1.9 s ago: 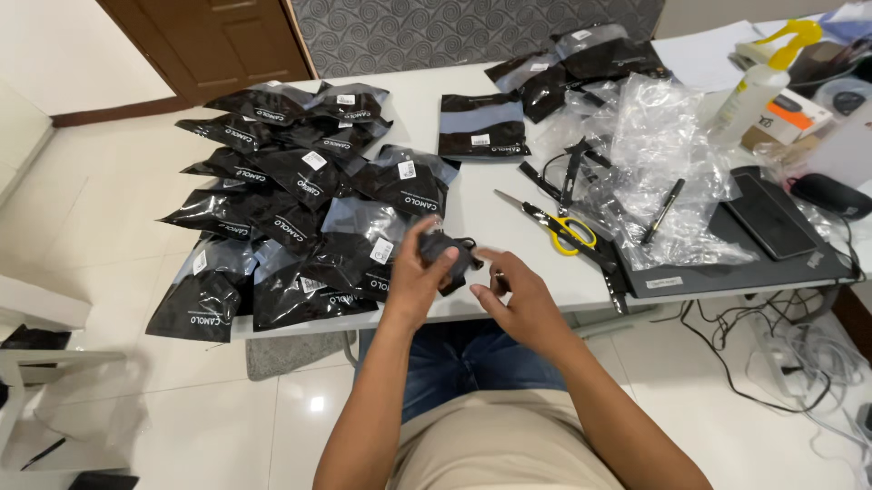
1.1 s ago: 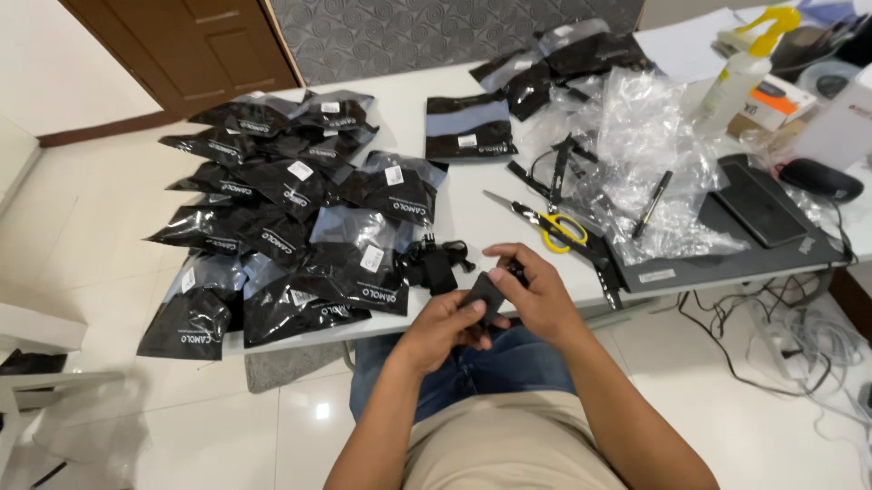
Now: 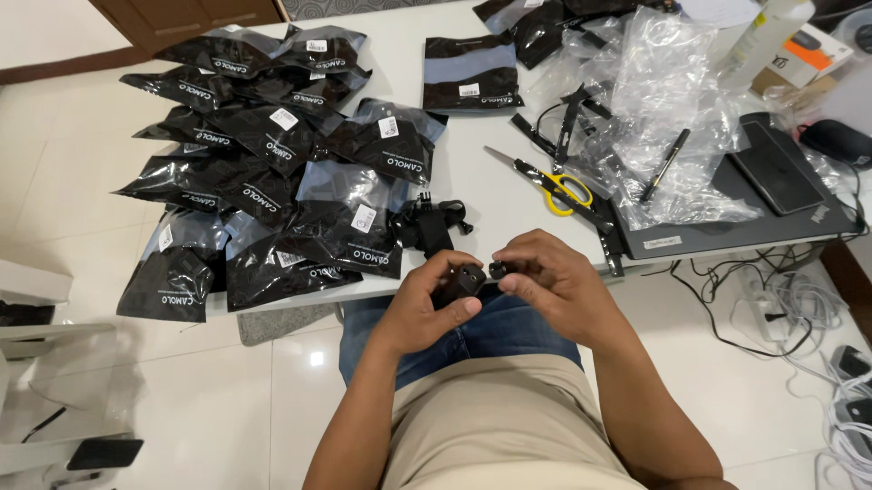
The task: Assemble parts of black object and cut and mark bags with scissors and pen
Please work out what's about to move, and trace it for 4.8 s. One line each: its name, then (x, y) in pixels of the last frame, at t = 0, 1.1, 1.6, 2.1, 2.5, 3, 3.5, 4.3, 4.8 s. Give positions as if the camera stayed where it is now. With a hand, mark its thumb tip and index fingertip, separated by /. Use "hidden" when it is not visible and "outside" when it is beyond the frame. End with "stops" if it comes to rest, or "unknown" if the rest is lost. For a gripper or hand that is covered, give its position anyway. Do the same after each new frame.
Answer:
black phone clamp: (461, 283) (459, 288) (460, 293) (463, 299) (464, 300) (465, 303) stops
small black mount adapter: (497, 269) (477, 279) (477, 284) (484, 294) stops
left hand: (480, 302)/(481, 267) (483, 293)/(476, 263) (482, 298)/(476, 266) (489, 313)/(485, 276) (487, 314)/(482, 279) (485, 319)/(483, 282) (483, 314)/(483, 277) (485, 313)/(483, 274) (480, 319)/(476, 278)
right hand: (510, 277)/(503, 252) (489, 281)/(474, 265) (485, 284)/(475, 275) (492, 301)/(483, 284) (486, 307)/(485, 283) (485, 305)/(492, 296) (489, 308)/(482, 285) (488, 301)/(482, 287) (489, 300)/(484, 284)

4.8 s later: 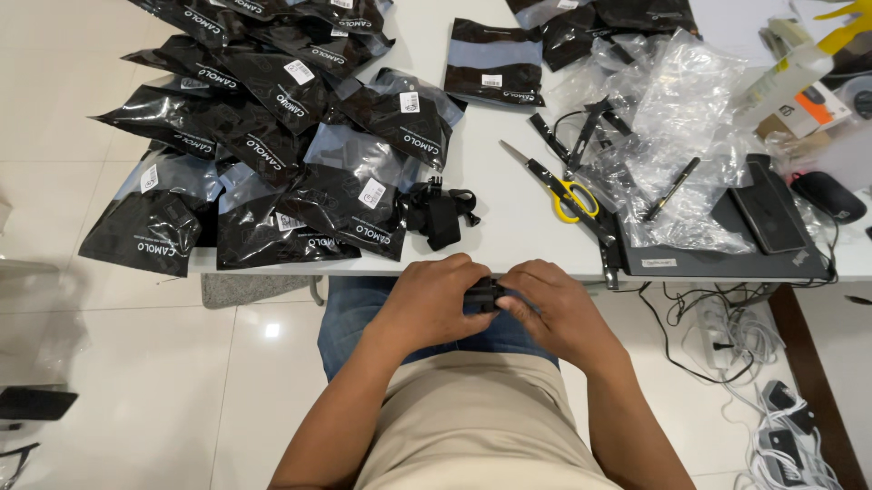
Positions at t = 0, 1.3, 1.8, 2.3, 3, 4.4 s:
black phone clamp: (478, 295) (489, 255) (472, 240) (478, 246) (467, 265) (475, 293)
small black mount adapter: (497, 291) (497, 281) (484, 278) (494, 283) (505, 273) (498, 298)
left hand: (486, 316)/(486, 275) (493, 300)/(488, 235) (476, 236)/(471, 221) (481, 245)/(479, 229) (476, 264)/(462, 248) (468, 289)/(488, 272)
right hand: (500, 299)/(496, 282) (520, 268)/(505, 285) (476, 295)/(488, 275) (490, 284)/(493, 286) (503, 284)/(510, 273) (505, 310)/(496, 275)

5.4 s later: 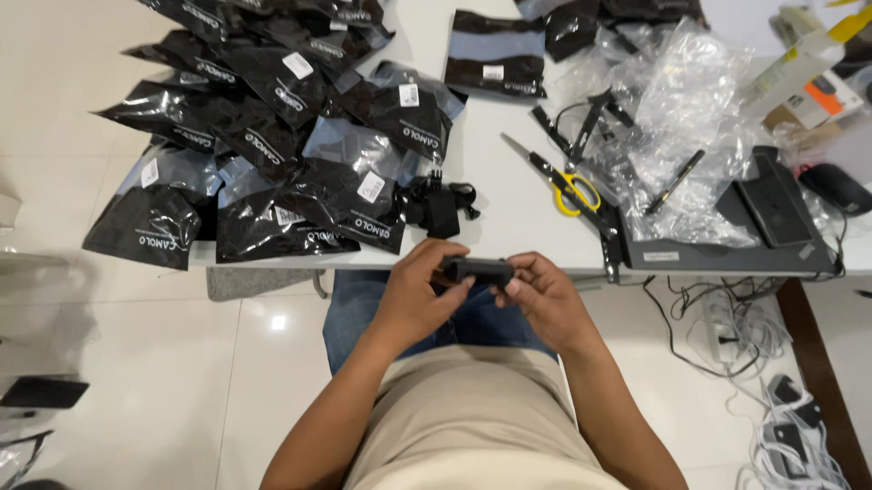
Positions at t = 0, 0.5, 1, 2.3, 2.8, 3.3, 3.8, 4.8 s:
black phone clamp: (477, 269) (469, 259) (459, 273) (471, 295) (469, 290) (474, 308) (478, 312) (471, 301)
small black mount adapter: hidden hidden (496, 276) (488, 290) hidden hidden hidden (486, 303)
left hand: (468, 279)/(468, 249) (463, 256)/(460, 217) (458, 285)/(465, 257) (486, 306)/(473, 276) (479, 309)/(471, 276) (478, 326)/(477, 298) (478, 328)/(480, 291) (477, 321)/(477, 287)
right hand: (510, 281)/(506, 265) (514, 272)/(488, 261) (506, 291)/(504, 266) (488, 300)/(487, 288) (484, 298)/(484, 285) (487, 322)/(499, 310) (494, 316)/(498, 311) (485, 317)/(502, 302)

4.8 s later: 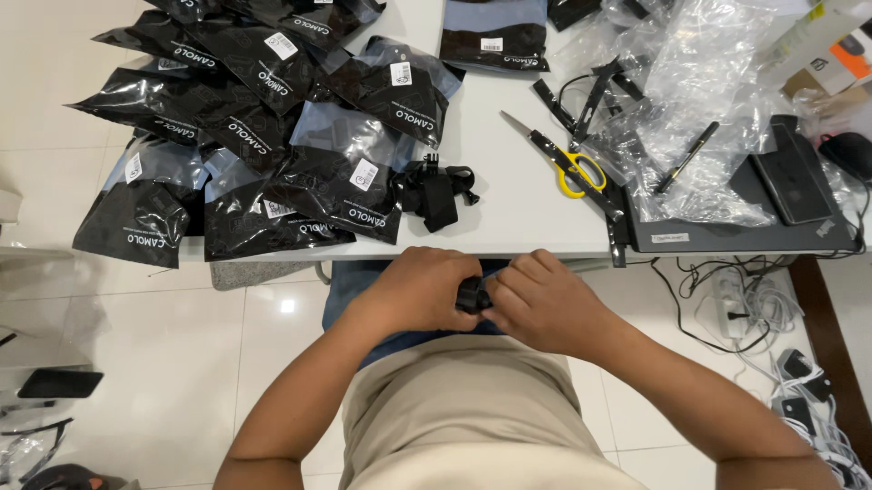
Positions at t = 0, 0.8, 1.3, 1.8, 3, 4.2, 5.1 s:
black phone clamp: (469, 295) (487, 295) (473, 275) (475, 270) (549, 168) (554, 192) (555, 193)
small black mount adapter: (484, 298) (499, 291) (488, 274) (493, 272) hidden hidden hidden
black strap mount: (433, 193) (433, 193) (433, 193) (433, 193) (463, 208) (508, 225) (512, 229)
left hand: (475, 317)/(475, 281) (494, 278)/(482, 273) (482, 293)/(481, 256) (462, 274)/(481, 235) (466, 196)/(456, 176) (524, 190)/(525, 181) (525, 202)/(530, 188)
right hand: (483, 314)/(500, 297) (501, 303)/(495, 287) (484, 304)/(494, 267) (498, 281)/(500, 287) (533, 176)/(539, 167) (546, 197)/(544, 194) (551, 200)/(546, 192)

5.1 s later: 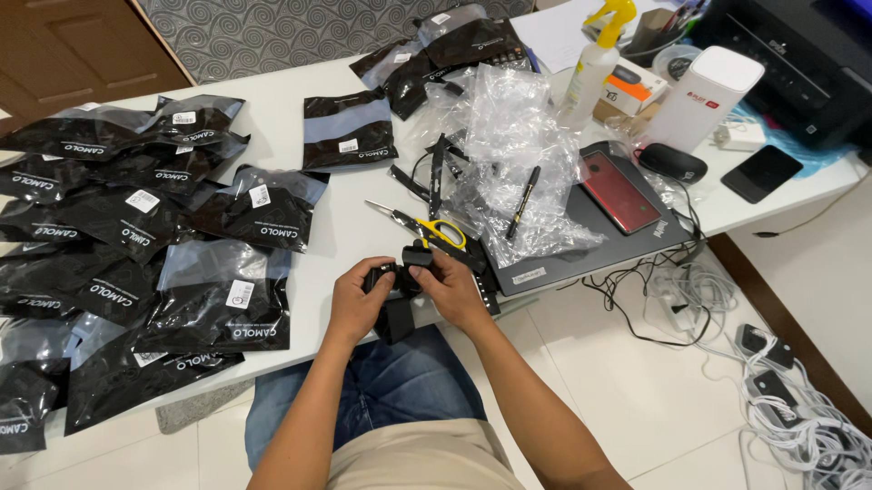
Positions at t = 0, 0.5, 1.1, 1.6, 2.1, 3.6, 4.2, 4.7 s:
black phone clamp: (417, 259) (417, 262) (416, 265) (418, 259) (421, 251) (340, 284) (327, 285) (297, 277)
small black mount adapter: hidden hidden hidden hidden hidden hidden (324, 315) (318, 297)
black strap mount: (394, 299) (393, 301) (392, 302) (392, 297) (395, 292) (347, 356) (335, 365) (329, 343)
left hand: (390, 275)/(394, 261) (391, 273)/(394, 257) (393, 269)/(396, 256) (396, 264)/(400, 251) (398, 263)/(402, 252) (344, 324)/(352, 316) (334, 332)/(338, 322) (316, 298)/(323, 302)
right hand: (414, 267)/(409, 260) (415, 271)/(411, 266) (414, 270)/(410, 263) (415, 262)/(410, 259) (416, 259)/(410, 254) (335, 294)/(336, 297) (325, 299)/(319, 296) (391, 281)/(388, 260)

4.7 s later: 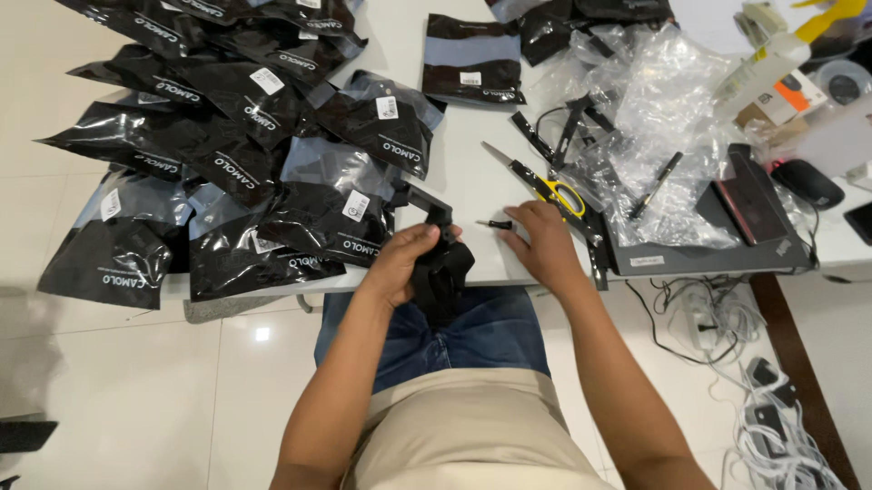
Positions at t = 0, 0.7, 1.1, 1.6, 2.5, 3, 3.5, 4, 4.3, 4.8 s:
black phone clamp: (425, 203) (408, 232) (431, 239) (427, 239) (439, 252) (448, 240) (455, 241) (462, 251) (450, 244) (457, 248)
small black mount adapter: (441, 229) (436, 261) (448, 261) (446, 260) hidden hidden hidden hidden hidden hidden
black strap mount: (441, 276) (437, 323) (447, 315) (447, 312) (447, 304) stops
black thumb screw: (497, 225) (486, 285) (482, 279) (483, 273) (476, 265) (473, 261) (475, 264) (480, 272) (481, 273) (467, 273)
left hand: (440, 229)/(444, 235) (429, 264)/(453, 263) (445, 267)/(459, 261) (442, 263)/(456, 254) (446, 254)/(460, 255) (443, 255)/(450, 254) (452, 255)/(453, 252) (454, 259)/(457, 257) (453, 265)/(452, 267) (448, 267)/(447, 263)
right hand: (503, 231)/(506, 209) (492, 294)/(497, 279) (487, 284)/(487, 271) (489, 281)/(490, 267) (484, 261)/(481, 271) (486, 262)/(482, 269) (493, 256)/(485, 273) (491, 255)/(475, 279) (479, 275)/(480, 266) (476, 258)/(472, 267)

